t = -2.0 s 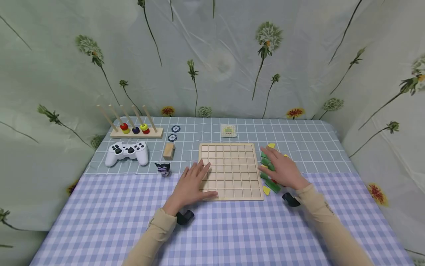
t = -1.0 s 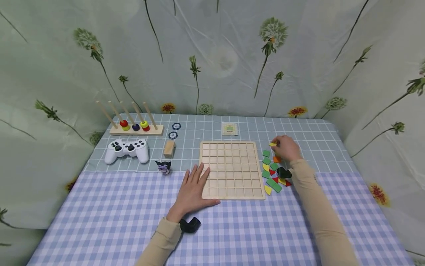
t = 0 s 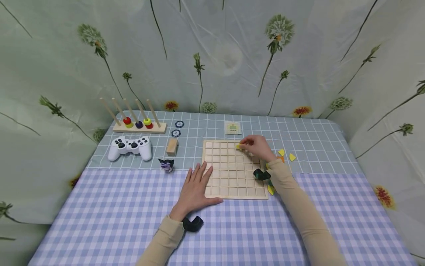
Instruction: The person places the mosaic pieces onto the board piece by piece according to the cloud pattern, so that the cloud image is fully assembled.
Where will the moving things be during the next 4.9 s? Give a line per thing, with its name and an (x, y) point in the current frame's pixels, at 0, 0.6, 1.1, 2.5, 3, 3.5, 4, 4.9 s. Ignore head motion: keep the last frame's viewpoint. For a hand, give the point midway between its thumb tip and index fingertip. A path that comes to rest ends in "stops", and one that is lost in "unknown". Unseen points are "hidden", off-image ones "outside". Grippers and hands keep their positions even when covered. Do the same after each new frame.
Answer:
yellow mosaic piece: (238, 147) (224, 152) stops
orange square mosaic piece: (281, 159) (281, 159) (281, 159) (282, 159) (272, 155) (241, 153) (232, 151) (232, 151)
right hand: (239, 146) (222, 150) (225, 151) (281, 161) (270, 158) (239, 154) (231, 150) (255, 148)

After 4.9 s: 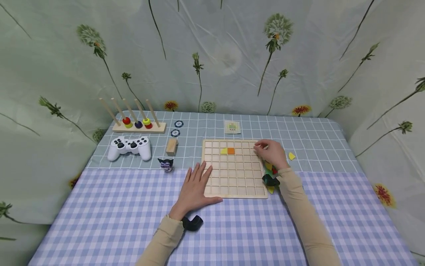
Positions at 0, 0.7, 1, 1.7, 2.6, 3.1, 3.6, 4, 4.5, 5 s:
yellow mosaic piece: hidden (280, 151) (280, 150) (268, 147) (238, 150) stops
right hand: (254, 147) (284, 151) (282, 152) (267, 148) (237, 150) (238, 151) (261, 152) (269, 166) (270, 167) (266, 164)

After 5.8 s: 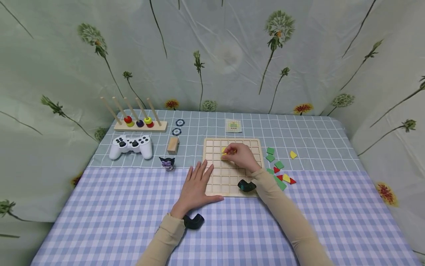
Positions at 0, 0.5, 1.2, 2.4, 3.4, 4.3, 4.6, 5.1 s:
green square mosaic piece: (270, 151) (270, 151) (270, 151) (271, 149) (235, 155) (224, 156) stops
right hand: (221, 156) (215, 156) (226, 155) (271, 151) (236, 155) (223, 155) (224, 156) (244, 156)

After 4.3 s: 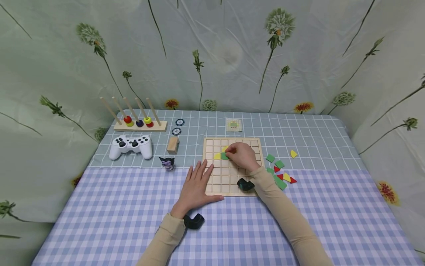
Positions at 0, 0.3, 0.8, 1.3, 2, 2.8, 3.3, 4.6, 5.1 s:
green square mosaic piece: (270, 158) (270, 158) (270, 158) (269, 158) (270, 156) (252, 155) (235, 155) stops
right hand: (223, 154) (224, 155) (244, 155) (267, 156) (269, 158) (251, 156) (236, 154) (233, 155) (258, 157)

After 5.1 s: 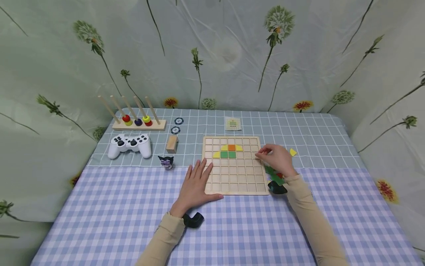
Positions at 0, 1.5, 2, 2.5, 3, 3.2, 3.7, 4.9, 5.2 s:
green square mosaic piece: hidden (254, 153) (240, 154) stops
right hand: (257, 156) (253, 155) (241, 153) (241, 152) (242, 153) (249, 150) (283, 148) (295, 156) (296, 158)

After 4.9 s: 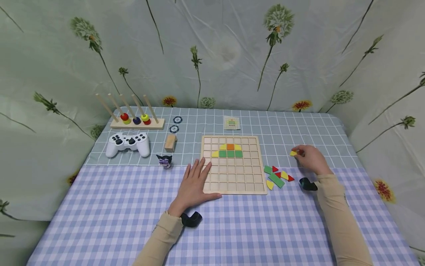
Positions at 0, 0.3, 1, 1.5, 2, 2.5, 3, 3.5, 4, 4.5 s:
yellow mosaic piece: (294, 153) (294, 155) (273, 151) (249, 154) stops
yellow mosaic piece: (270, 185) (270, 185) (270, 185) (270, 185) (270, 185) (270, 185) (270, 185) (270, 183) (271, 186) (256, 168)
right hand: (293, 155) (294, 157) (271, 153) (249, 155) (247, 154) (258, 157) (276, 171) (270, 187) (271, 189) (254, 170)

